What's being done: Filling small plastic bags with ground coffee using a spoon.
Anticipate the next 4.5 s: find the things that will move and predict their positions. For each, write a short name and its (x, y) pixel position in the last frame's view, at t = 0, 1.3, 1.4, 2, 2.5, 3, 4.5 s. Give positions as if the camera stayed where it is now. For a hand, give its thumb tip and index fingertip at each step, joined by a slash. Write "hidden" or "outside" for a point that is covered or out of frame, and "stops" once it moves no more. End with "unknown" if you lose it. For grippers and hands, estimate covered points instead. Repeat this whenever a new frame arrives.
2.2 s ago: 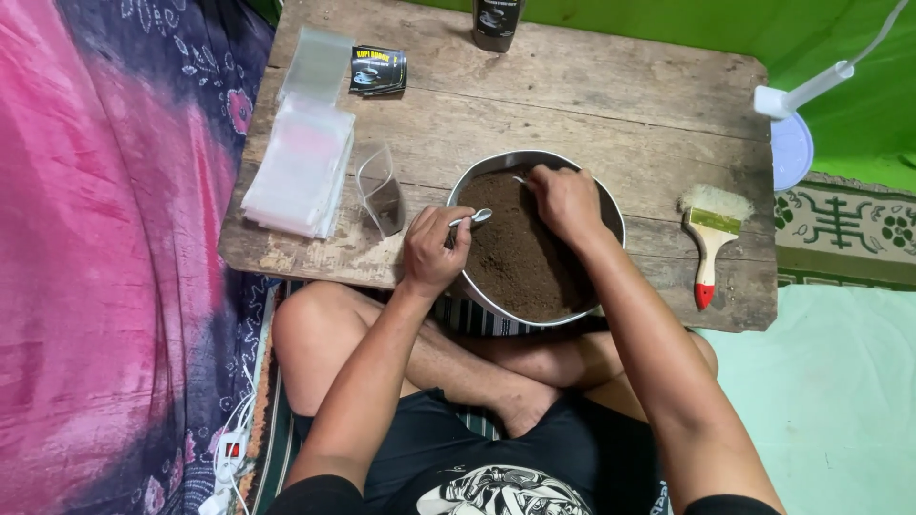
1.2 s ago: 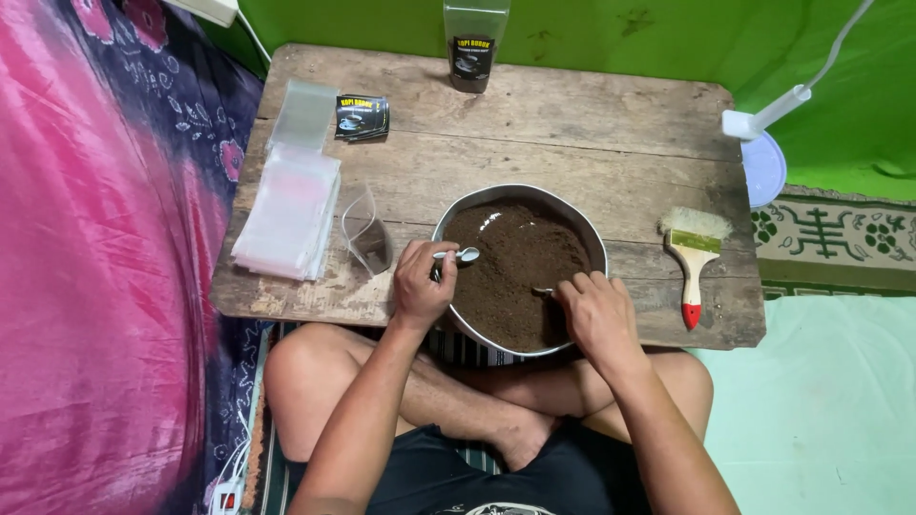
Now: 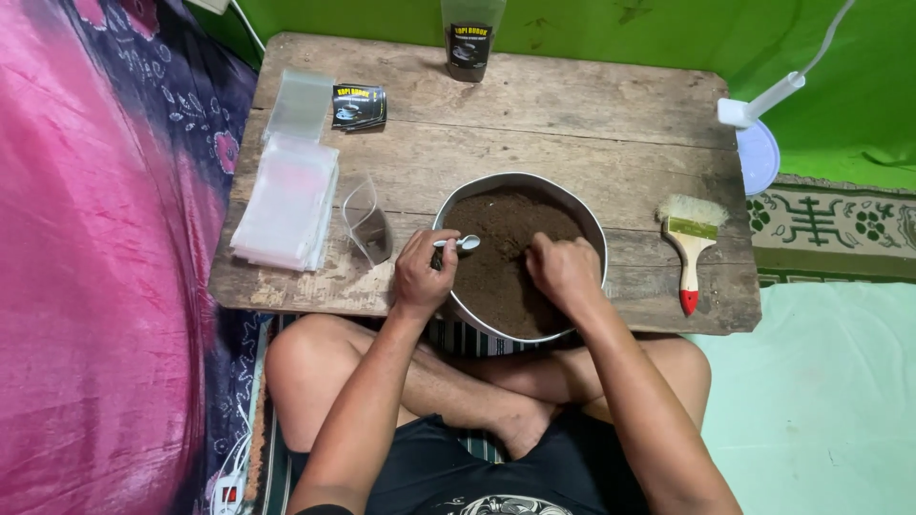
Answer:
small translucent plastic spoon: (524, 253) (547, 229) (550, 229) (554, 215) (542, 257) (553, 243) (558, 218)
left hand: (449, 242)/(457, 238) (455, 234)/(462, 225) (456, 234)/(463, 225) (458, 235)/(466, 227) (477, 219)/(480, 214) (480, 234)/(475, 238) (469, 246)/(468, 243)
right hand: (530, 256)/(544, 257) (561, 232)/(569, 242) (566, 230)/(573, 238) (567, 223)/(571, 228) (557, 264)/(560, 262) (564, 252)/(564, 251) (567, 230)/(566, 232)

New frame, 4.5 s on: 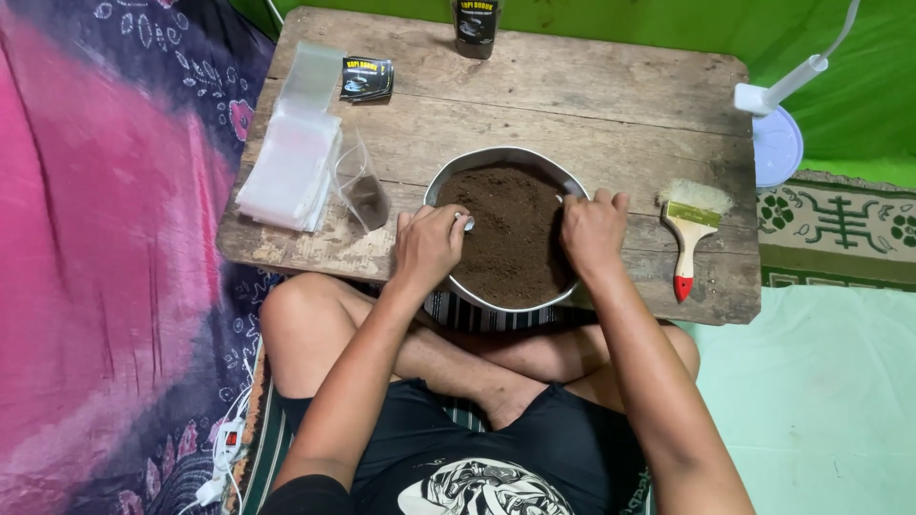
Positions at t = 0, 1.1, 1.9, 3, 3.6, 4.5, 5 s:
white plastic spoon: (467, 222) (459, 222) (462, 225) (494, 283) (484, 265) (465, 207) hidden
small translucent plastic spoon: (561, 199) hidden hidden (535, 286) (520, 282) (544, 216) (538, 230)
left hand: (463, 219)/(463, 217) (460, 223)/(464, 220) (459, 224)/(464, 221) (496, 289)/(492, 282) (487, 268)/(482, 263) (469, 214)/(464, 212) (495, 198)/(494, 197)
right hand: (570, 211)/(569, 214) (535, 231)/(540, 243) (545, 270)/(554, 268) (535, 274)/(543, 275) (531, 279)/(536, 275) (554, 219)/(558, 222) (547, 235)/(558, 242)

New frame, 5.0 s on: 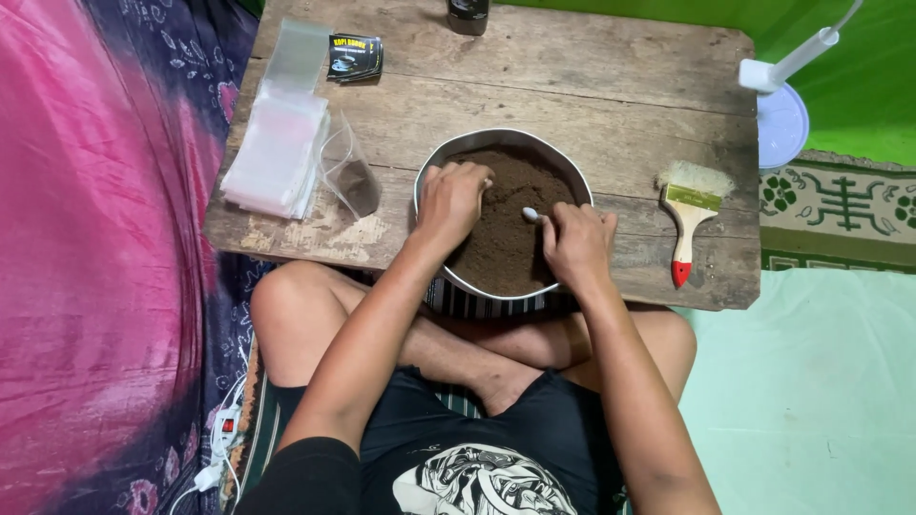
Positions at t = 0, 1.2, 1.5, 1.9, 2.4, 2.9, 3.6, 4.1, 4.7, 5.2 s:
white plastic spoon: hidden (503, 202) (487, 198) (500, 214) (454, 194) stops
small translucent plastic spoon: (534, 215) (546, 217) (541, 214) (542, 215) (550, 181) (555, 193) (525, 217) (521, 223) (524, 237) (526, 249)
left hand: (490, 181)/(488, 180) (500, 198)/(499, 202) (487, 205)/(489, 207) (498, 221)/(494, 227) (454, 195)/(458, 191) stops
right hand: (543, 219)/(555, 226) (549, 221)/(558, 229) (547, 220)/(558, 229) (545, 219)/(556, 229) (563, 190)/(566, 197) (563, 203)/(565, 209) (540, 226)/(543, 232) (521, 228)/(529, 230) (533, 244)/(545, 250) (541, 251)/(551, 257)

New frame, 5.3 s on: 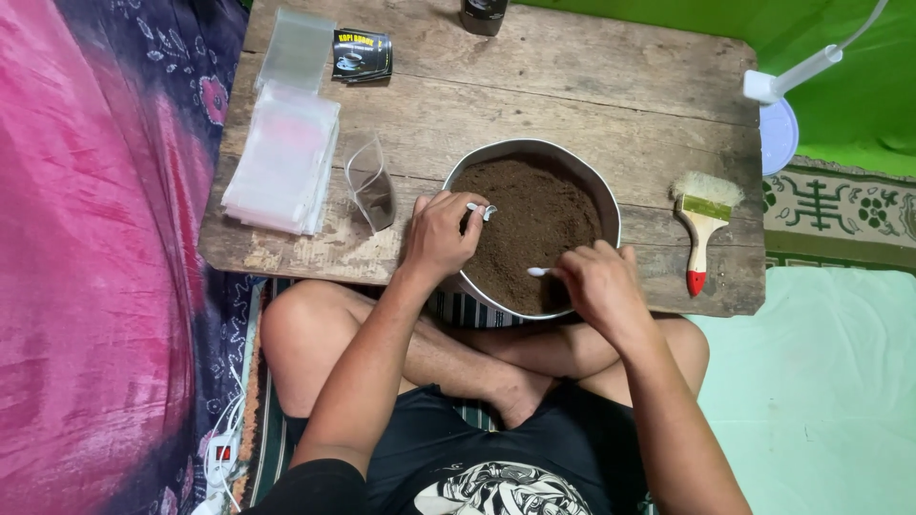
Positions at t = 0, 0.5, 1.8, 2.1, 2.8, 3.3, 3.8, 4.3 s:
white plastic spoon: (481, 209) (478, 209) (481, 212) (483, 212) (480, 211) (480, 210) (481, 202) (518, 170)
small translucent plastic spoon: (541, 272) (526, 252) (551, 242) (572, 213) (546, 222) (549, 234) (552, 236) (556, 229)
left hand: (480, 209)/(484, 207) (479, 210)/(483, 207) (482, 212)/(485, 210) (481, 212)/(486, 210) (480, 212)/(485, 209) (482, 211)/(485, 208) (487, 202)/(492, 193) (519, 168)/(523, 165)
right hand: (554, 270)/(567, 278) (542, 259)/(551, 262) (556, 243)/(566, 247) (583, 221)/(592, 227) (557, 229)/(562, 235) (567, 244)/(568, 248) (567, 254)/(565, 248) (570, 243)/(564, 238)

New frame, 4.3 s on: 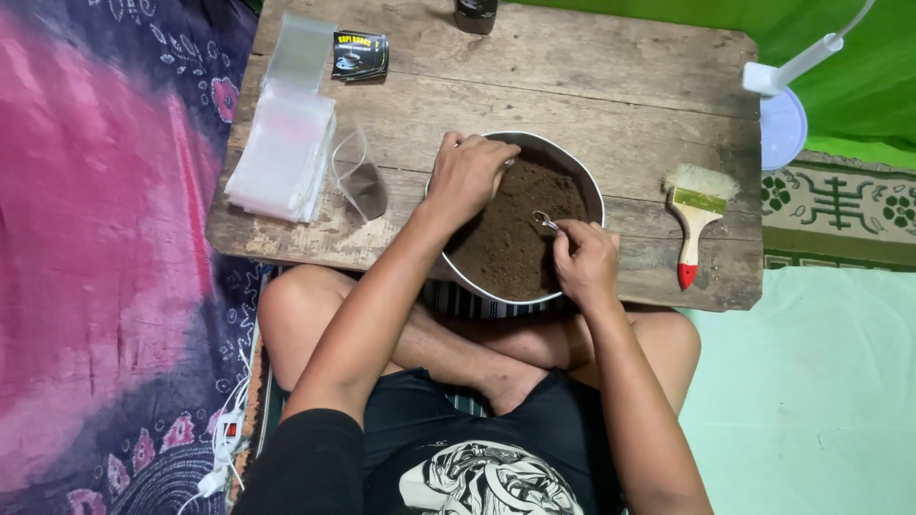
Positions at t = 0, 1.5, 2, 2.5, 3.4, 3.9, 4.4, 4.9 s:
white plastic spoon: (508, 162) (497, 237) (496, 220) (505, 214) (468, 225) (456, 230) (459, 172) (501, 193)
small translucent plastic spoon: (547, 220) (542, 222) (540, 221) (541, 222) (580, 211) (568, 244) (533, 210) (538, 208)
left hand: (508, 160)/(513, 157) (504, 237)/(496, 245) (501, 233)/(494, 236) (504, 211)/(508, 218) (476, 230)/(480, 222) (463, 236)/(466, 229) (458, 176)/(463, 170) (503, 197)/(509, 197)
right hand: (560, 234)/(555, 229) (557, 234)/(553, 230) (555, 235)/(550, 230) (555, 236)/(550, 231) (592, 230)/(596, 228) (585, 257)/(588, 263) (545, 217)/(551, 216) (547, 217)/(553, 215)

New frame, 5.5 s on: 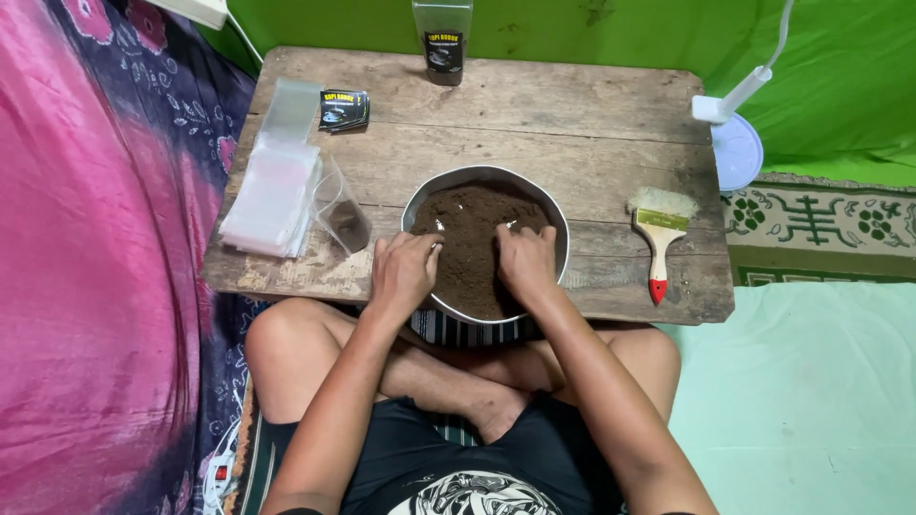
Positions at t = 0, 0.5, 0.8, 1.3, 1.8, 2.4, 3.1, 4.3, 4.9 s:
white plastic spoon: (435, 246) (436, 231) (427, 227) stops
small translucent plastic spoon: (508, 225) (503, 240) (509, 236) (507, 240) (506, 250) (493, 251) (453, 226) (477, 241) (476, 249)
open clear plastic bag with ground coffee: (341, 210) (341, 210) (341, 210) (327, 218) (363, 229) (405, 240) (411, 239) (341, 214) (362, 213)
left hand: (437, 249)/(441, 243) (433, 235)/(428, 222) (416, 226)/(410, 207) (343, 226)/(290, 163) (393, 239)/(362, 178) (424, 261)/(406, 199) (426, 258)/(408, 200) (373, 218)/(322, 168) (388, 228)/(353, 182)
right hand: (505, 242)/(501, 244) (512, 243)/(524, 245) (521, 244)/(523, 240) (522, 242)/(524, 239) (525, 245)/(519, 243) (511, 240)/(502, 244) (471, 212)/(462, 217) (502, 247)/(489, 239) (498, 254)/(486, 246)

